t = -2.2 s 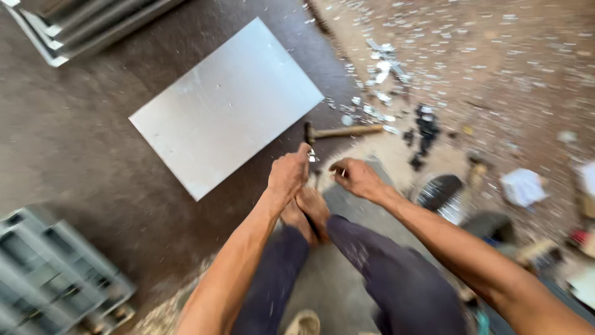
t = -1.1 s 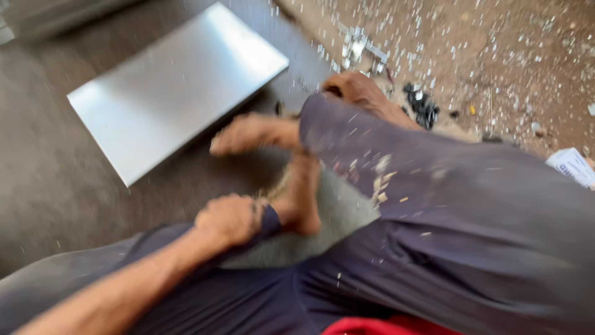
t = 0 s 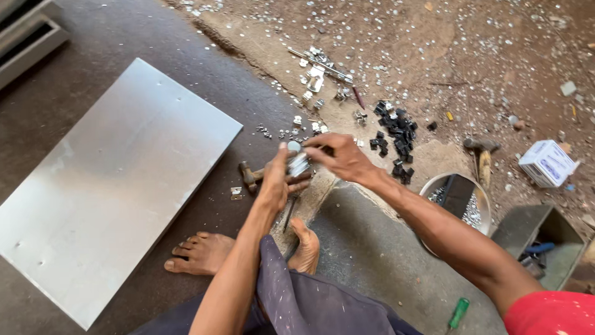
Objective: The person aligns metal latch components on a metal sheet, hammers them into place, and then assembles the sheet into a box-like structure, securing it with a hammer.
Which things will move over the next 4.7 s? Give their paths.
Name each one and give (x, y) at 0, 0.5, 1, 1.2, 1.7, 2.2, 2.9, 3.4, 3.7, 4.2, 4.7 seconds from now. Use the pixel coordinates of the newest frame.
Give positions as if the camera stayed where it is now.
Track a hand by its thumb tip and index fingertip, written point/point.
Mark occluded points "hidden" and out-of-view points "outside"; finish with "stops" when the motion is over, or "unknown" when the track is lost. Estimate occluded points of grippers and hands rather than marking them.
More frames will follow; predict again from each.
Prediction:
shiny sheet metal panel: (112, 191) (112, 191) (112, 191) (112, 191) (148, 178) (134, 196) stops
sliding latch bolt with hasp: (319, 67) (319, 61) (312, 107) (305, 117) (174, 145) (181, 156) (158, 181) (157, 197) (177, 218) (156, 269) (144, 224)
small metal guide bracket: hidden hidden hidden hidden (80, 239) (80, 239) (80, 239) (80, 239) (80, 239) (105, 233) (133, 216)
small metal guide bracket: hidden hidden hidden hidden (122, 251) (122, 251) (113, 237) (110, 233) (180, 228) (166, 279) hidden
left hand: (286, 150)/(298, 156) (238, 201)/(238, 195) (154, 224)/(155, 222) (162, 239)/(138, 222) (66, 273)/(83, 278) (101, 263)/(92, 253) (134, 234)/(127, 221) (141, 235)/(118, 226) (109, 249)/(93, 245) (113, 227)/(117, 219) (162, 242)/(154, 237)
right hand: (313, 150)/(311, 144) (315, 78)/(332, 86) (333, 90)/(343, 92) (306, 92)/(338, 101) (193, 152)/(192, 157) (199, 166)/(195, 166) (185, 195)/(187, 197) (192, 203)/(191, 209) (207, 203)/(206, 211) (182, 245)/(198, 253) (179, 216)/(177, 223)

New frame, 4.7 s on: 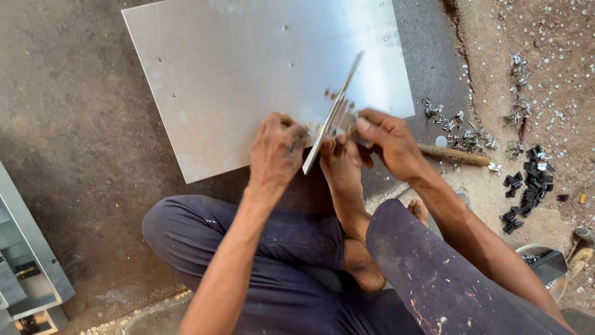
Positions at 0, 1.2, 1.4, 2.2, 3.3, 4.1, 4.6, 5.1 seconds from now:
wooden-handled hammer: (441, 153) (441, 153) (441, 153) (441, 153) (445, 145) (426, 145) stops
sliding latch bolt with hasp: (336, 112) (290, 122) (291, 119) (293, 119) (309, 113) (301, 110) (294, 113) (294, 113)
small metal guide bracket: (338, 98) (283, 111) (286, 108) (291, 104) (311, 71) (290, 69) (278, 74) (280, 76)
small metal guide bracket: hidden (294, 134) (296, 132) (300, 130) (322, 124) (303, 122) (294, 127) (292, 129)
small metal latch staple: (311, 130) (314, 118) (315, 118) (315, 120) (327, 112) stops
dark red marking pen: (522, 129) (522, 129) (522, 129) (522, 129) (522, 129) (407, 91) (315, 124) (300, 131)
left hand: (304, 136)/(305, 126) (286, 145)/(284, 134) (287, 142)/(285, 130) (289, 103)/(275, 95) (311, 124)/(293, 63) (303, 123)/(287, 61) (298, 126)/(279, 63) (299, 125)/(280, 64)
right hand: (362, 125)/(343, 129) (317, 133)/(304, 113) (321, 126)/(305, 110) (329, 122)/(307, 108) (460, 162)/(458, 155) (398, 98)/(398, 93) (312, 130)/(312, 119) (297, 138)/(295, 127)

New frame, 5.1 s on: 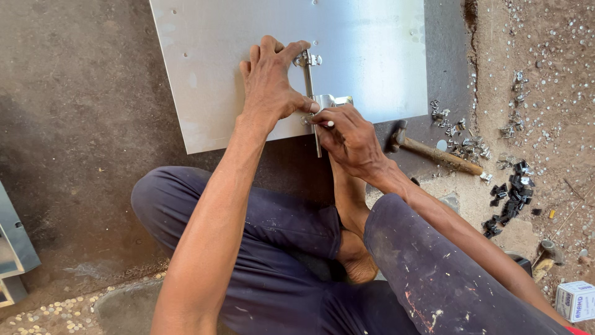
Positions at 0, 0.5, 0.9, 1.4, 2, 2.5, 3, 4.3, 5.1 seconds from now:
shiny sheet metal panel: (296, 51) (296, 51) (296, 51) (296, 51) (296, 51) (296, 51) (296, 51) (296, 51) (314, 50)
sliding latch bolt with hasp: (313, 102) (314, 103) (317, 100) (316, 109) (320, 102) (318, 103) (317, 99) (325, 105) (301, 191)
small metal guide bracket: (309, 61) (308, 61) (310, 59) (305, 64) (311, 60) (308, 60) (306, 56) hidden (303, 159)
small metal guide bracket: (311, 120) (313, 119) (317, 118) (316, 121) (316, 119) (314, 119) hidden hidden (290, 194)
dark red marking pen: (323, 123) (352, 66) (331, 56) (314, 60) (369, 109) (331, 111) (354, 115) (376, 111) hidden
left hand: (316, 116)/(306, 48) (316, 118)/(306, 46) (318, 117)/(311, 48) (314, 116)/(304, 44) (322, 114)/(299, 54) (286, 89)/(289, 84) (333, 114)/(335, 93) (308, 134)/(311, 101) (270, 113)/(281, 120)
right hand: (316, 130)/(317, 118) (348, 68)/(347, 66) (330, 59)/(329, 52) (312, 65)/(308, 58) (375, 107)/(367, 108) (336, 121)/(331, 116) (351, 118)/(352, 106) (362, 107)/(367, 93) (445, 92)/(441, 102)

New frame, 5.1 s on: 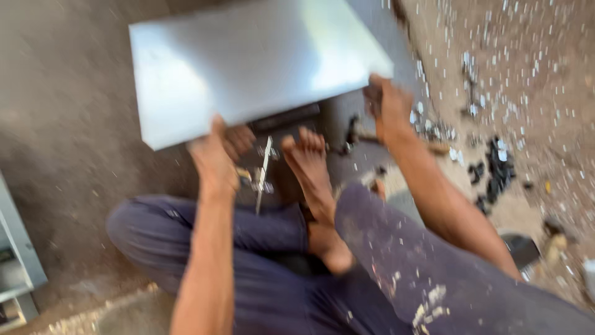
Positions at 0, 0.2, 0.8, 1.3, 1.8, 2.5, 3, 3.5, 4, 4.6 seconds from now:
shiny sheet metal panel: (256, 65) (271, 75) (270, 76) (266, 69) stops
wooden-handled hammer: (390, 140) (390, 140) (390, 140) (390, 140) (390, 149) (334, 127) (349, 123) stops
round-headed steel punch: (378, 174) (378, 174) (378, 174) (369, 172) (266, 95) (278, 116) (279, 106) (290, 108) (277, 114) (298, 86)
left hand: (220, 113)/(235, 120) (233, 123)/(242, 131) (246, 151)/(254, 159) (356, 182)/(355, 176) (284, 110)/(280, 95) (279, 126)/(282, 113) (284, 111)/(283, 104) (291, 116)/(292, 107) (280, 122)/(282, 113) (298, 97)/(300, 85)
right hand: (374, 76)/(374, 87) (384, 85)/(383, 96) (376, 121)/(374, 124) (376, 170)/(373, 160) (411, 169)/(418, 174) (362, 169)/(354, 148) (368, 169)/(362, 149) (369, 169)/(362, 150) (368, 169)/(365, 150) (365, 160)/(365, 145)

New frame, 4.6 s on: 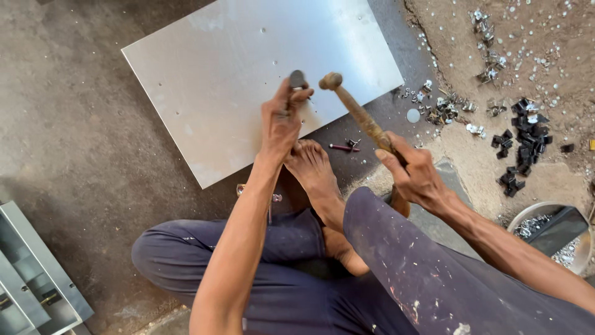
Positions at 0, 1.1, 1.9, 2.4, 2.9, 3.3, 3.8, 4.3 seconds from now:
wooden-handled hammer: (363, 121) (381, 128) (380, 73) (385, 64) (315, 111) (330, 80) (348, 88) (428, 54)
round-headed steel punch: (297, 83) (311, 98) (228, 96) (170, 139) (240, 66) (260, 66) (275, 69) (284, 65)
left hand: (300, 92)/(300, 78) (312, 106)/(310, 95) (234, 104)/(231, 95) (177, 137)/(179, 128) (247, 71)/(250, 69) (266, 77)/(263, 71) (270, 76)/(271, 68) (288, 73)/(284, 69)
right hand: (382, 154)/(381, 135) (401, 167)/(402, 146) (389, 117)/(395, 129) (394, 103)/(402, 105) (335, 138)/(337, 122) (351, 124)/(345, 114) (352, 136)/(350, 116) (423, 133)/(410, 128)

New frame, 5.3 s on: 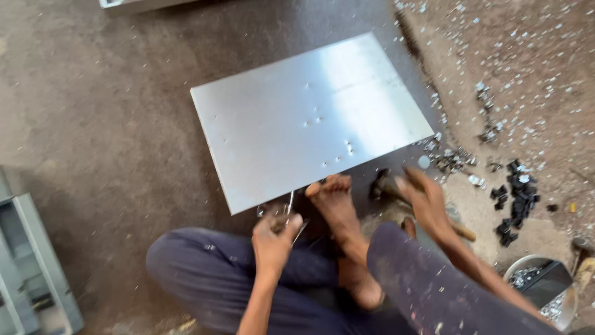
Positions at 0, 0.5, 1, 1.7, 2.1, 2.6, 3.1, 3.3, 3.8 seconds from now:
shiny sheet metal panel: (307, 119) (307, 119) (307, 119) (307, 119) (307, 119) (307, 119) (307, 119) (307, 119) (273, 111)
wooden-handled hammer: (418, 203) (417, 218) stops
sliding latch bolt with hasp: (288, 209) (288, 209) (291, 209) (265, 207) stops
small metal guide bracket: (289, 229) (289, 229) (285, 224) (288, 205) (289, 195) stops
small metal latch staple: hidden hidden hidden (301, 183) (307, 184) (320, 183) (312, 137) (311, 137) hidden
round-headed steel punch: (296, 233) (317, 248) (317, 248) (317, 248) (317, 248) (317, 248) (317, 248) (317, 248) hidden
left hand: (295, 219)/(288, 214) (286, 226)/(265, 200) (284, 225)/(274, 209) (306, 194)/(306, 190) (311, 201)/(308, 190) (314, 194)/(314, 183) (299, 132)/(300, 133) (303, 130)/(300, 130) (224, 183)/(218, 174)
right hand: (404, 187)/(409, 175) (429, 154)/(430, 147) (409, 140)/(411, 138) (322, 198)/(321, 192) (320, 200)/(319, 191) (321, 178)/(317, 171) (323, 130)/(324, 125) (321, 131)/(318, 124) (302, 169)/(301, 144)

